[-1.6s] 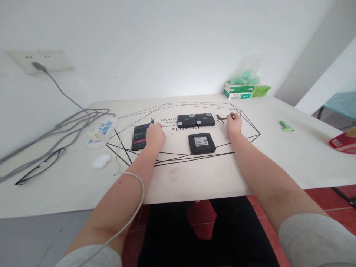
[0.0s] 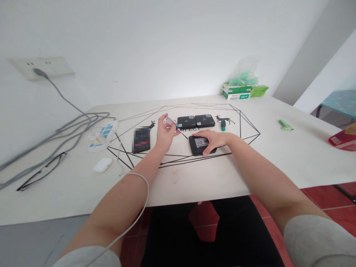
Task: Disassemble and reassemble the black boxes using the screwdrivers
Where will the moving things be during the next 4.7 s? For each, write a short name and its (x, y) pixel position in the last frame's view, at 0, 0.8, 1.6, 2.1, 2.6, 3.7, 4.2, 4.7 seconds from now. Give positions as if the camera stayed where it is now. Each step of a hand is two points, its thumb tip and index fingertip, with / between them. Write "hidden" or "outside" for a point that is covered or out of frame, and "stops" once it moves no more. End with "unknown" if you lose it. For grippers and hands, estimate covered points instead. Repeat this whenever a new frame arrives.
small screwdriver with pink and blue handle: (174, 127) (182, 126) (174, 130) (176, 131) (180, 132) (166, 146) (162, 136) (162, 136)
black box shell: (200, 152) (196, 151) (196, 151) (196, 152) (196, 152) (195, 152) (193, 153) (191, 150)
left hand: (175, 125)/(168, 115) (183, 128)/(178, 115) (180, 131)/(166, 123) (182, 134)/(171, 124) (187, 139)/(177, 125) (169, 140)/(163, 131) (187, 141)/(186, 129) (194, 157)/(194, 136)
right hand: (204, 157)/(193, 135) (198, 156)/(190, 135) (200, 155)/(188, 136) (201, 156)/(189, 136) (200, 156)/(189, 136) (199, 156)/(188, 137) (195, 156)/(187, 138) (195, 155)/(192, 140)

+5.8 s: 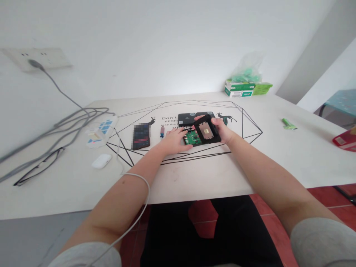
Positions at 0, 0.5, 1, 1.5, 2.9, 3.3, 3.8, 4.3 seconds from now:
black box cover with label and inner metal plate: (207, 130) (198, 147) (197, 156) stops
black box shell: (194, 140) (191, 133) (193, 134) (193, 134) (193, 138) (194, 136) stops
green circuit board: (193, 138) (193, 138) (193, 138) (193, 138) (194, 134) (195, 128) (208, 124) (214, 129)
left hand: (192, 147)/(187, 132) (187, 140)/(186, 133) (188, 140)/(186, 133) (186, 138)/(184, 127) (187, 136)/(186, 132) (186, 132)/(189, 130) (189, 137)/(189, 127) (188, 141)/(185, 138)
right hand: (211, 119)/(197, 120) (210, 151)/(204, 137) (211, 154)/(205, 151) (204, 146)/(206, 146) (187, 132)/(186, 133) (204, 118)/(207, 125) (212, 120)/(214, 118) (219, 125)/(216, 124)

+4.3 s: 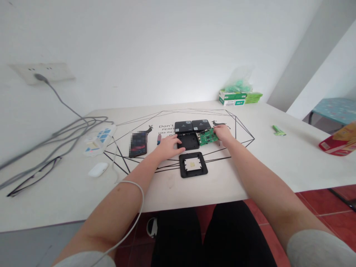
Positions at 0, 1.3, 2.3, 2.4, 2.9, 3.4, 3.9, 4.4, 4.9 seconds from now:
green and black screwdriver: hidden (202, 127) (190, 137) (190, 138) (189, 139) (190, 140) (192, 139) stops
green circuit board: (209, 136) (200, 143) stops
left hand: (184, 149)/(181, 145) (188, 173)/(189, 158) (191, 168)/(189, 162) (190, 168)/(189, 162) (193, 171)/(194, 152) stops
right hand: (214, 132)/(211, 131) (199, 126)/(206, 114) (188, 141)/(189, 124) (188, 142)/(188, 125) (188, 143)/(186, 126) (192, 136)/(190, 128) (196, 131)/(198, 128) (196, 132)/(200, 127) (198, 129)/(198, 127)

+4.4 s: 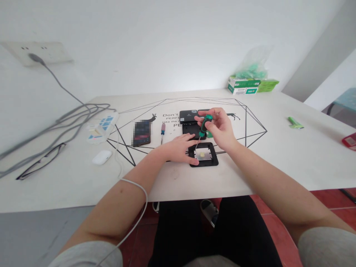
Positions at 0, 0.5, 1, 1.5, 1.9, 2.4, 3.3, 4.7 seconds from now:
green and black screwdriver: (203, 130) (201, 129) (204, 129) (201, 129) (204, 130) (203, 129) (203, 129) (209, 122)
right hand: (204, 121)/(209, 116) (207, 118)/(206, 116) (202, 123)/(209, 116) (205, 121)/(206, 115) (202, 122)/(208, 117) (211, 114)/(207, 116) (204, 119)/(204, 111) (212, 113)/(215, 107)

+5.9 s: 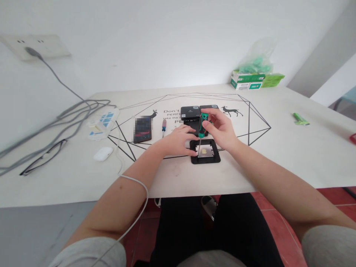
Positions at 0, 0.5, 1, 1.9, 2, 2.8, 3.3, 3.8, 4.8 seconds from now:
left hand: (196, 155)/(198, 143) (197, 157)/(198, 144) (197, 158)/(201, 142) (198, 158)/(201, 135) stops
right hand: (203, 122)/(201, 113) (203, 123)/(202, 113) (200, 129)/(200, 116) (207, 119)/(209, 117) (208, 116)/(207, 116) (210, 115)/(207, 117) (207, 120)/(207, 118) (210, 117)/(206, 117) (207, 117)/(201, 111)

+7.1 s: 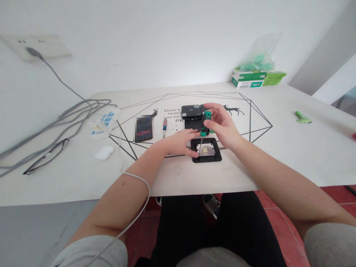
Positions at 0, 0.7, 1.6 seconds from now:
left hand: (199, 157)/(202, 135) (198, 157)/(205, 139) (197, 156)/(199, 156)

